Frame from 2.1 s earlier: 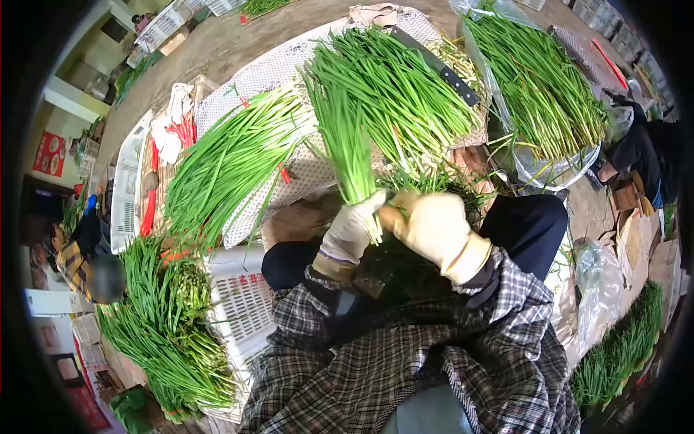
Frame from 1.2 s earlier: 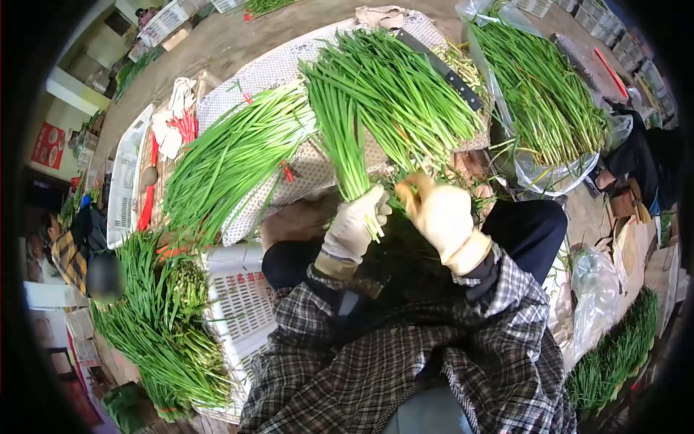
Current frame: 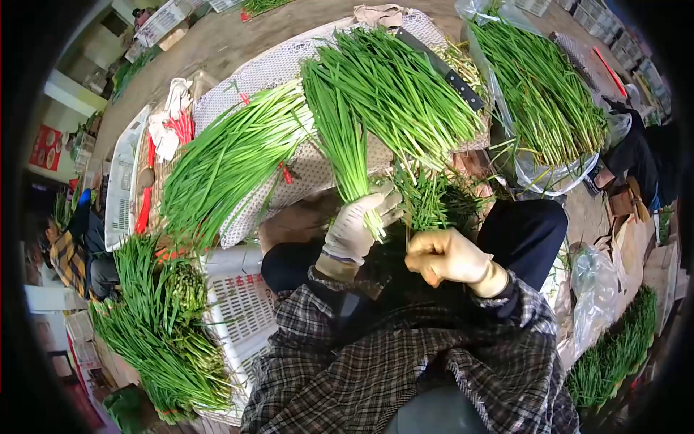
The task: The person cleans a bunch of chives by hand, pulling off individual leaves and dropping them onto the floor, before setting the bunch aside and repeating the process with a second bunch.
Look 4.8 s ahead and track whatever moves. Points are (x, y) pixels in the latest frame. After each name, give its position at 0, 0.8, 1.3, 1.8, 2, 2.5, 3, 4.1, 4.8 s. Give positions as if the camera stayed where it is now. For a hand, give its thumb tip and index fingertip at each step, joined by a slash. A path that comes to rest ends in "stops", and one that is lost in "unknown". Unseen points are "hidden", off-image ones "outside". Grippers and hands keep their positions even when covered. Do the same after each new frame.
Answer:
bunch of green chives: (343, 144) (349, 146) (351, 145) (352, 146) (353, 148) (349, 143) (358, 144) (361, 147) (346, 136)
left hand: (378, 195)/(381, 190) (383, 192)/(392, 190) (382, 190)/(392, 185) (384, 192)/(395, 187) (389, 199)/(400, 200) (376, 192)/(386, 189) (396, 209)/(401, 191) (392, 204)/(401, 198) (368, 187)/(380, 182)
right hand: (410, 260)/(417, 266) (418, 188)/(429, 183) (408, 159)/(425, 164) (401, 203)/(411, 202) (404, 188)/(410, 189) (429, 283)/(430, 271) (407, 202)/(408, 209) (417, 208)/(415, 214) (400, 232)/(405, 227)

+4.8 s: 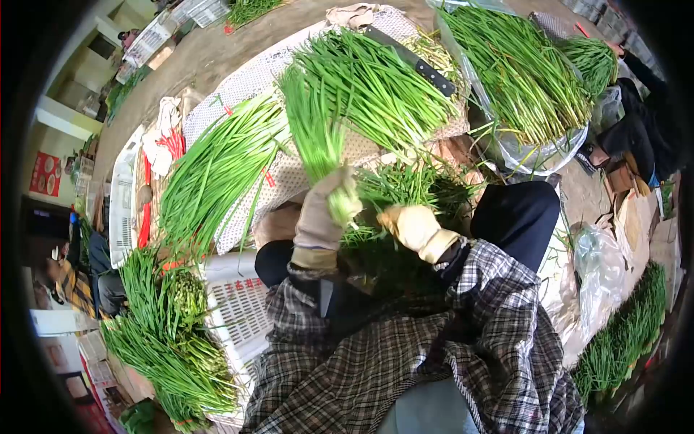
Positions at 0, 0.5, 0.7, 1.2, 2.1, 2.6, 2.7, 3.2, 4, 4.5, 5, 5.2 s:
bunch of green chives: (316, 136) (323, 138) (332, 136) (325, 137) (329, 139) (327, 137) (327, 136) (330, 137) (329, 140) (332, 140) (333, 136) (323, 133)
left hand: (341, 182)/(353, 176) (360, 178)/(370, 174) (363, 179)/(372, 171) (358, 171)/(366, 165) (353, 174)/(363, 167) (349, 172)/(361, 164) (349, 172)/(361, 164) (357, 176)/(363, 170) (359, 181)/(370, 174) stops
right hand: (383, 224)/(388, 219) (389, 177)/(400, 179) (380, 209)/(390, 208) (384, 178)/(392, 179) (387, 178)/(387, 161) (414, 203)/(409, 198) (422, 188)/(417, 184) (454, 203)/(446, 197) (362, 116)/(351, 123) (366, 100)/(357, 107) (402, 154)/(414, 146) (390, 150)/(404, 149)

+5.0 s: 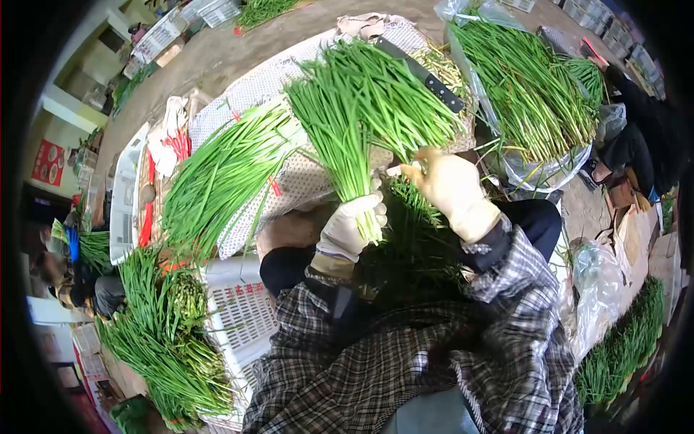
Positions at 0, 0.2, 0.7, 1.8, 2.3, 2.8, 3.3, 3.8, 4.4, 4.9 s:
left hand: (370, 197)/(376, 185) (370, 194)/(376, 187) (377, 208)/(386, 203) (378, 192)/(381, 187) (380, 183)/(387, 175) (384, 199)/(393, 197) (383, 198)/(391, 192) (382, 193)/(390, 189) (381, 192)/(391, 188) (379, 187)/(388, 176)
right hand: (409, 170)/(421, 162) (397, 165)/(411, 165) (387, 207)/(396, 199) (409, 163)/(431, 173) (397, 210)/(415, 207) (403, 189)/(414, 188) (409, 230)/(420, 235) (427, 210)/(432, 205) (408, 191)/(408, 195) (445, 240)/(452, 232)

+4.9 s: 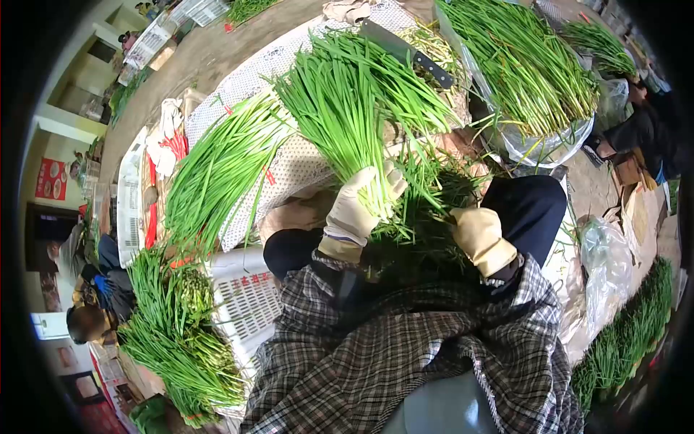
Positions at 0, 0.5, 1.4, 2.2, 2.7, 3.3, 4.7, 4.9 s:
left hand: (369, 169)/(379, 157) (363, 166)/(377, 157) (368, 171)/(384, 161) (370, 172)/(385, 163) (370, 173)/(381, 161) (369, 170)/(387, 156) (374, 183)/(391, 164) (378, 183)/(399, 160)
right hand: (443, 219)/(450, 210) (415, 256)/(416, 250) (385, 191)/(391, 185) (432, 212)/(443, 206) (422, 163)/(437, 171) (421, 146)/(436, 143) (447, 181)/(441, 186) (434, 173)/(427, 177)

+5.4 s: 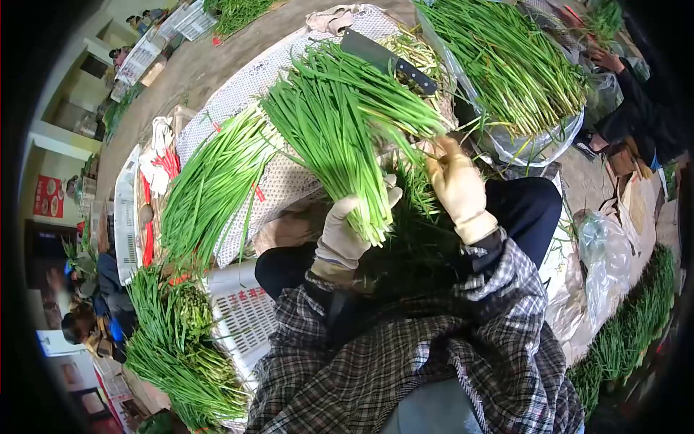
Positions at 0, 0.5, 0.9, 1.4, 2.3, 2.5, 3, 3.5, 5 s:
left hand: (355, 198)/(379, 171) (352, 197)/(375, 178) (346, 194)/(377, 170) (336, 192)/(361, 173) (331, 190)/(360, 172) (340, 190)/(365, 171) (354, 194)/(379, 180) (349, 192)/(374, 177) (342, 188)/(367, 170)
right hand: (431, 160)/(441, 144) (389, 185)/(385, 185) (416, 184)/(406, 174) (389, 195)/(381, 190) (393, 186)/(394, 189) (395, 190)/(391, 185) (382, 195)/(380, 190) (390, 181)/(392, 166) (409, 198)/(411, 194)

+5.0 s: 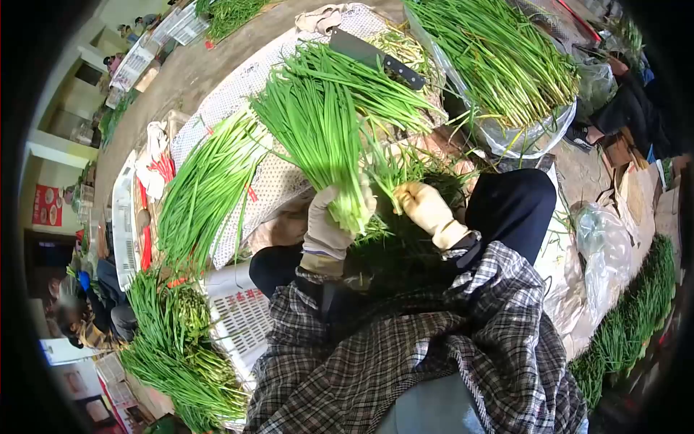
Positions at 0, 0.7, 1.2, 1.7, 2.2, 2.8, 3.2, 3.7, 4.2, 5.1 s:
left hand: (330, 185)/(356, 167) (348, 189)/(370, 178) (338, 190)/(361, 174) (336, 195)/(365, 168) (336, 194)/(358, 173) (346, 186)/(368, 168) (336, 193)/(358, 168) (336, 193)/(358, 166) (340, 188)/(361, 164) (340, 190)/(361, 172)
right hand: (400, 193)/(402, 189) (392, 188)/(385, 176) (428, 180)/(423, 169) (386, 205)/(392, 203) (398, 130)/(408, 132) (416, 144)/(428, 134) (416, 151)/(428, 142) (395, 155)/(407, 156) (399, 204)/(400, 190) (378, 168)/(384, 169)

